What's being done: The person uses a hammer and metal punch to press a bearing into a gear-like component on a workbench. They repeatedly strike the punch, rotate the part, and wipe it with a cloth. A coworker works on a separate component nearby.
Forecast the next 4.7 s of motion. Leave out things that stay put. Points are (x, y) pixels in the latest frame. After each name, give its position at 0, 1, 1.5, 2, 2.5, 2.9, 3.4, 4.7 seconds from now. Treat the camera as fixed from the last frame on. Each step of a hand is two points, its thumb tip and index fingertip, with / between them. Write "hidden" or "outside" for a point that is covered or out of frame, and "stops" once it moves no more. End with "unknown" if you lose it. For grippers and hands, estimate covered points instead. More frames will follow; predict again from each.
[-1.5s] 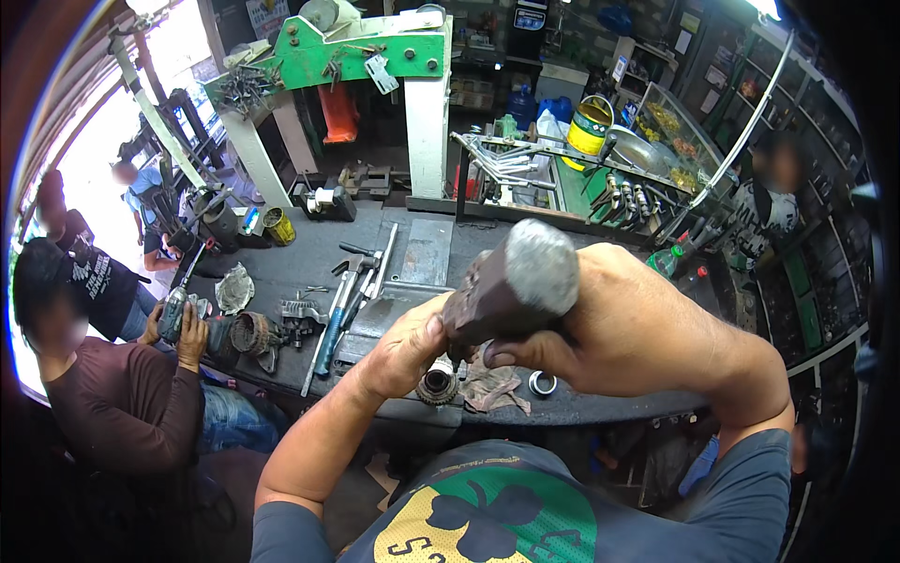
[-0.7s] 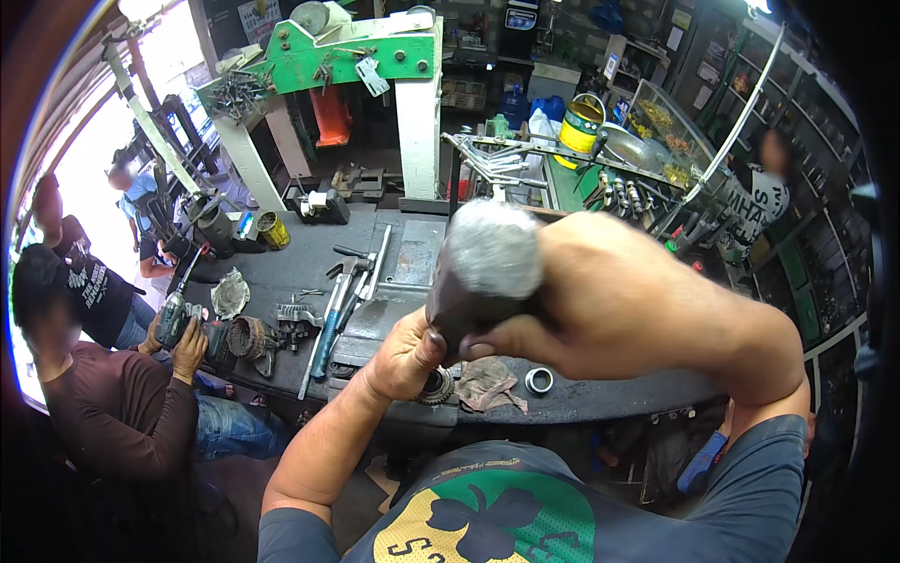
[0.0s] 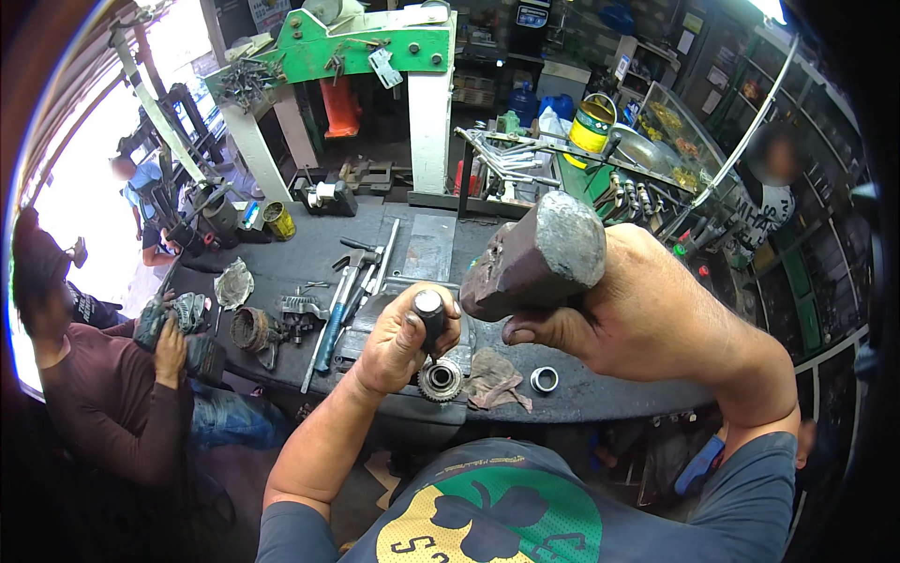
short-handled sledgehammer: (539, 263) (482, 284) (552, 299) (553, 258) (567, 285) (593, 348) (566, 371) (606, 375)
dark steel punch: (430, 315) (452, 325) (463, 330) (480, 342) (470, 330) (306, 386) (346, 489) (396, 427)
left hand: (402, 322)/(452, 309) (440, 340)/(471, 285) (442, 324)/(489, 328) (454, 344)/(504, 345) (449, 330)/(496, 326) (279, 427)/(323, 376) (318, 479)/(327, 472) (432, 430)/(416, 415)
right hand: (517, 337)/(505, 284) (484, 345)/(485, 293) (549, 373)/(536, 320) (537, 353)/(532, 301) (541, 369)/(546, 307) (605, 368)/(600, 324) (557, 343)/(555, 329) (525, 401)/(519, 367)

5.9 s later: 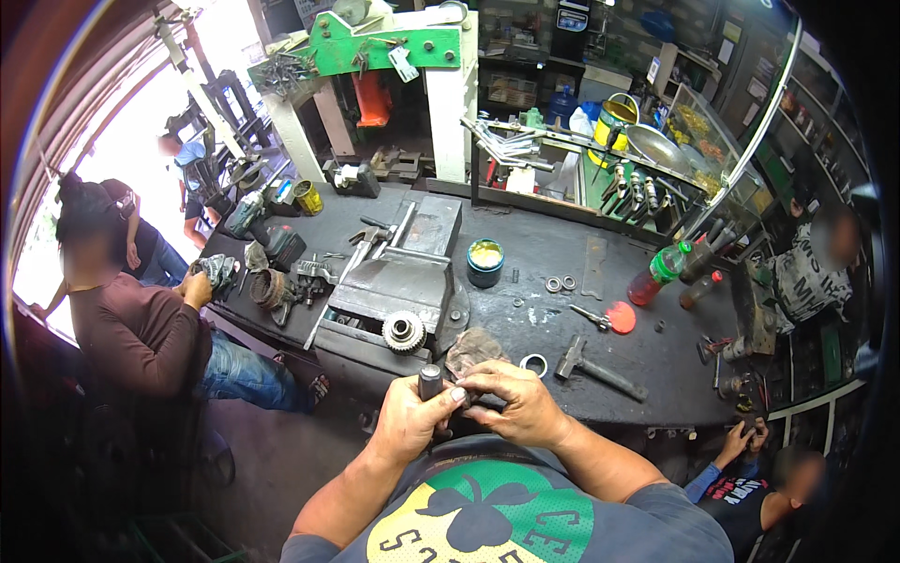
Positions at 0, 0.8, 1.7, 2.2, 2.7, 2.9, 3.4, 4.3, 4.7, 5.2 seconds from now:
dark steel punch: (430, 384) (441, 402) (336, 358) (343, 360) (356, 370) (357, 372) (353, 369) (362, 323) (356, 322) (289, 296)
left hand: (461, 391)/(459, 395) (465, 402)/(458, 390) (361, 349)/(351, 333) (364, 355)/(363, 343) (375, 369)/(374, 357) (375, 373)/(375, 358) (374, 372)/(372, 357) (389, 336)/(383, 318) (384, 333)/(377, 315) (263, 287)/(312, 293)
right hand: (469, 407)/(462, 378) (472, 394)/(470, 384) (437, 359)/(433, 325) (423, 349)/(414, 319) (423, 348)/(415, 323) (423, 349)/(419, 324) (437, 350)/(422, 304) (592, 388)/(601, 362) (583, 377)/(590, 358) (558, 383)/(568, 369)

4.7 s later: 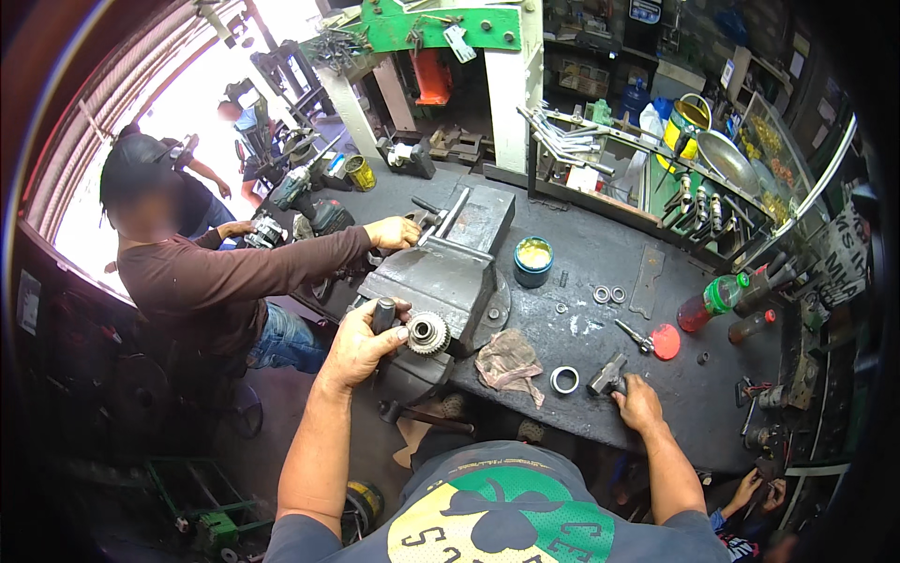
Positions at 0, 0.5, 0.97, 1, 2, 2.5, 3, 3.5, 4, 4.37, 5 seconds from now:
short-handled sledgehammer: (616, 380) (600, 399) (538, 396) (537, 397) (446, 364) (413, 360) (208, 266) (230, 262) (317, 250) (349, 241) (283, 259)
dark steel punch: (382, 315) (307, 290) (356, 274) (356, 275) (355, 291) (362, 286) (382, 303) (397, 289) (413, 276) (396, 280) (367, 286)
left hand: (409, 331)/(407, 310) (280, 280)/(333, 288) (329, 274)/(396, 288) (329, 277)/(397, 291) (319, 288)/(392, 278) (339, 299)/(394, 273) (383, 326)/(399, 283) (392, 321)/(405, 282) (418, 296)/(436, 263) (440, 320)/(457, 278) (355, 298)/(406, 272)
right hand: (615, 396)/(627, 378) (582, 407)/(598, 392) (531, 426)/(565, 389) (528, 426)/(563, 389) (488, 419)/(483, 366) (467, 422)/(468, 360) (329, 357)/(327, 280) (327, 320)/(350, 277) (406, 345)/(418, 273) (414, 306)/(426, 273) (381, 345)/(395, 283)

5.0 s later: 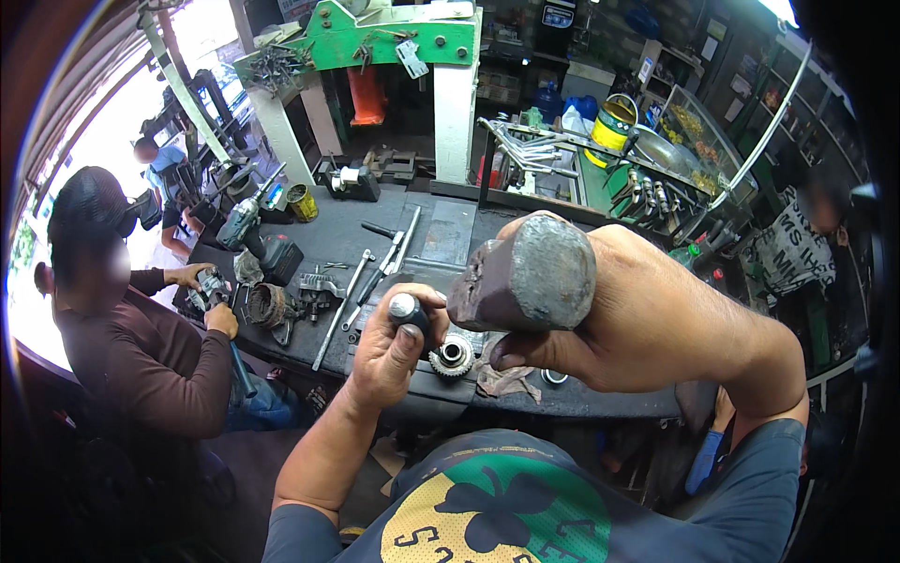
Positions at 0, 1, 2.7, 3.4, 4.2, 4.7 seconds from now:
short-handled sledgehammer: (525, 281) (542, 269) (808, 145) (591, 312) (578, 359) (589, 365)
dark steel punch: (408, 315) (433, 292) (501, 363) (406, 341) (487, 387) (550, 393)
left hand: (409, 330)/(438, 294) (437, 306)/(464, 285) (506, 402)/(512, 391) (403, 369)/(435, 335) (503, 428)/(480, 380) (557, 428)/(554, 385)
right hand: (504, 366)/(493, 302) (509, 361)/(502, 287) (682, 444)/(618, 240) (572, 344)/(568, 322) (577, 373)/(577, 342) (751, 370)/(774, 320)

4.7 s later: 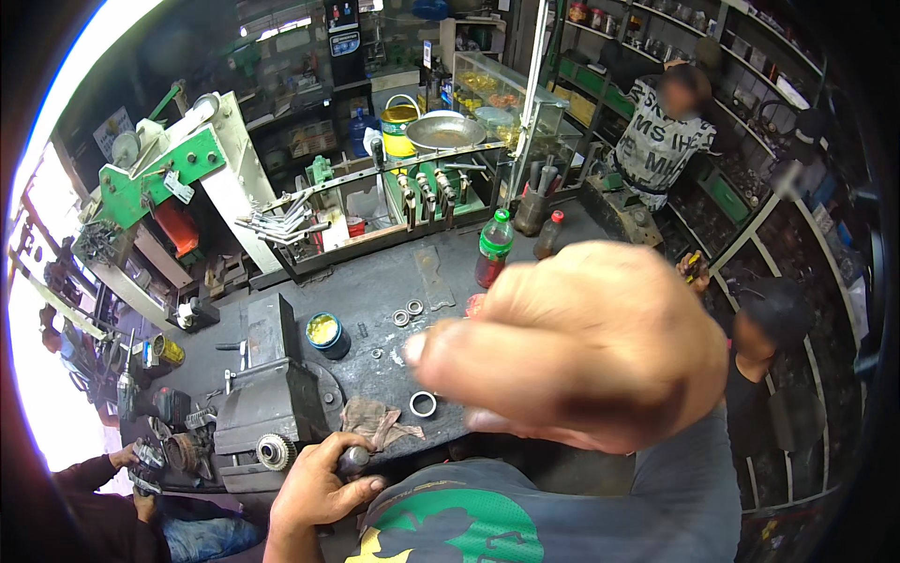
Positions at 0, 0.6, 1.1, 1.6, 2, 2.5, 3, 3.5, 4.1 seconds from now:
dark steel punch: (353, 460) (390, 402) (409, 391) (409, 391) hidden hidden hidden hidden hidden
left hand: (386, 484)/(366, 446) (401, 414)/(377, 392) (410, 431)/(382, 409) outside outside outside outside outside outside
right hand: (485, 407)/(439, 354) (499, 441)/(485, 408) (483, 432)/(460, 400) (465, 482)/(436, 457) (429, 511)/(408, 496) (340, 510)/(337, 507) (388, 553)/(381, 542) outside outside

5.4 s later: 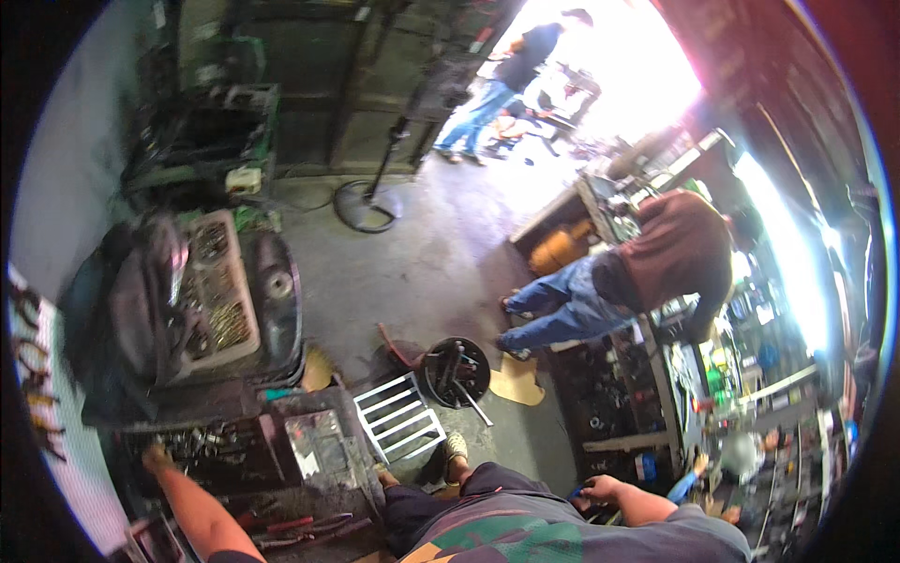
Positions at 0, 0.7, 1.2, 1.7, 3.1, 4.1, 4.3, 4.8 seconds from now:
small dark metal tool: hidden hidden hidden hidden hidden hidden (430, 399) (343, 491)
left hand: (151, 439)/(151, 436) (223, 414)/(221, 421) (249, 404)/(245, 409) (261, 403)/(254, 405) (466, 401)/(455, 393) (494, 391)/(494, 393) (435, 386)/(435, 389) (331, 471)/(334, 480)
right hand: (575, 495)/(582, 486) (561, 479)/(565, 471) (551, 512)/(555, 503) (553, 484)/(558, 474) (538, 466)/(536, 462) (710, 418)/(710, 419) (688, 407)/(686, 399) (520, 471)/(515, 455)

